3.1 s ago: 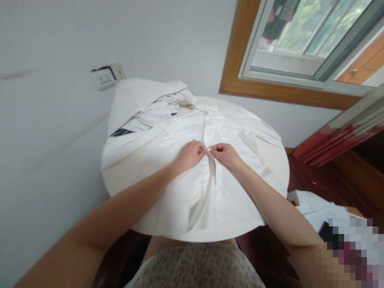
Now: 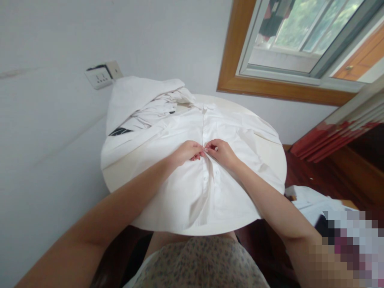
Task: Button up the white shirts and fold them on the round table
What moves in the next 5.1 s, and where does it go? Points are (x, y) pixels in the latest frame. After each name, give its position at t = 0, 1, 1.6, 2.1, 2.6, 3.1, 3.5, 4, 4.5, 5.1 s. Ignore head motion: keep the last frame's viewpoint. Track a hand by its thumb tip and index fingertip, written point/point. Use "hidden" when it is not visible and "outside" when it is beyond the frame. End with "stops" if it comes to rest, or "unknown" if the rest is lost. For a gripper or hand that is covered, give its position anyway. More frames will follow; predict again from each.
plain white button-up shirt: (205, 157) (204, 156) (206, 148) (205, 138) (209, 140) stops
left hand: (203, 150)/(204, 154) (199, 146)/(198, 148) (198, 141)/(196, 133) (198, 134)/(196, 126) (206, 152)/(208, 154) (209, 157)/(207, 156) (210, 157)/(206, 158) (208, 156)/(205, 158) (204, 158)/(205, 160) (206, 159)/(205, 161)

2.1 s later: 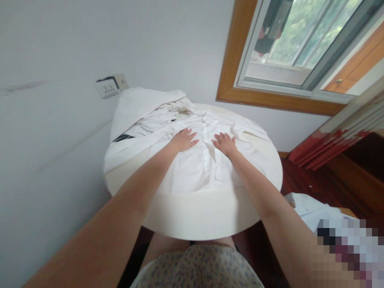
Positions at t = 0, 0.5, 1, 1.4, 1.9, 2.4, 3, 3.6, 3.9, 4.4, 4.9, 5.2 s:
left hand: (198, 140)/(196, 133) (206, 158)/(207, 160) (209, 163)/(206, 162) (210, 163)/(205, 163) (208, 162)/(204, 164) (204, 163)/(204, 165) (206, 164)/(204, 166) (204, 166)/(204, 168) (203, 165)/(203, 168) (207, 161)/(202, 167) stops
right hand: (214, 141)/(216, 135) (217, 153)/(216, 156) (216, 156)/(219, 155) (221, 158)/(220, 159) (209, 159)/(212, 162) (207, 160)/(209, 162) (207, 162)/(208, 163) (207, 164)/(205, 162) (206, 163)/(206, 161) (206, 162)/(206, 162) (209, 158)/(210, 165) (207, 158)/(210, 165)

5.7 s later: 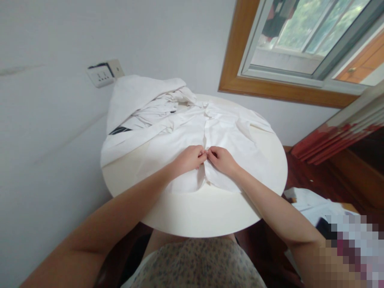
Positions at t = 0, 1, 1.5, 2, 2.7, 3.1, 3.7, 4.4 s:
plain white button-up shirt: (206, 142) (206, 142) (206, 142) (207, 145) (211, 159) (213, 166) (209, 176) (214, 178)
left hand: (206, 156)/(204, 160) (206, 152)/(204, 159) (210, 180)/(209, 183) (203, 162)/(202, 170) (198, 179)/(198, 158) (197, 164)/(199, 159) (193, 188)/(196, 167) (200, 192)/(200, 175)
right hand: (208, 153)/(209, 160) (207, 147)/(211, 157) (206, 149)/(212, 158) (223, 146)/(222, 144) (232, 168)/(232, 154) (224, 167)/(222, 154) (220, 182)/(215, 168) (227, 168)/(225, 156)

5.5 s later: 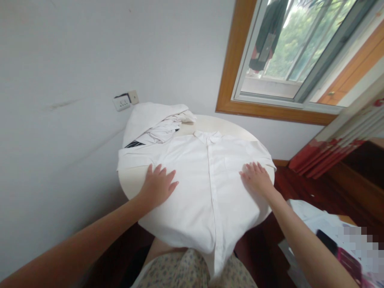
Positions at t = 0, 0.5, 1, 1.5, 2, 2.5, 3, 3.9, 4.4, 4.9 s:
left hand: (178, 179)/(178, 170) (190, 155)/(188, 147) (184, 147)/(185, 140) (200, 145)/(195, 139) (197, 146)/(193, 140) (196, 147)/(191, 141) (188, 146)/(183, 140) (199, 152)/(197, 145) (187, 156)/(186, 149) (207, 174)/(206, 164)
right hand: (242, 171)/(244, 162) (224, 156)/(226, 150) (236, 148)/(239, 143) (206, 152)/(209, 145) (203, 153)/(205, 146) (203, 153)/(206, 146) (226, 149)/(231, 145) (219, 152)/(221, 147) (241, 156)/(243, 151) (216, 169)/(216, 161)

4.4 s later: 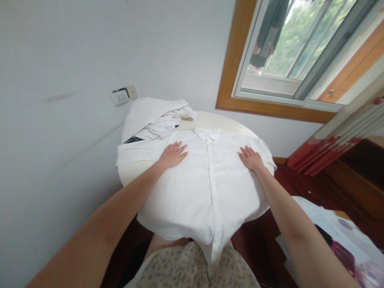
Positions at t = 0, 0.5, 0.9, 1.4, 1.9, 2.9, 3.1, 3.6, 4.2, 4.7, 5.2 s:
left hand: (186, 153)/(186, 145) (207, 170)/(206, 160) unknown
right hand: (241, 153)/(243, 148) (216, 166)/(216, 158) (238, 168)/(238, 160) (235, 161)/(235, 153) (212, 151)/(214, 145) (230, 145)/(234, 142) unknown

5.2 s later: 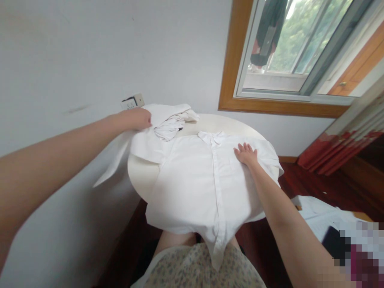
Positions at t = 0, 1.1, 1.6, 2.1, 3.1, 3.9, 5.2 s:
left hand: (149, 126)/(146, 124) (178, 168)/(172, 163) (204, 151)/(199, 158) (191, 144)/(192, 150) (180, 150)/(178, 142) (166, 146)/(168, 147) (175, 152)/(166, 149)

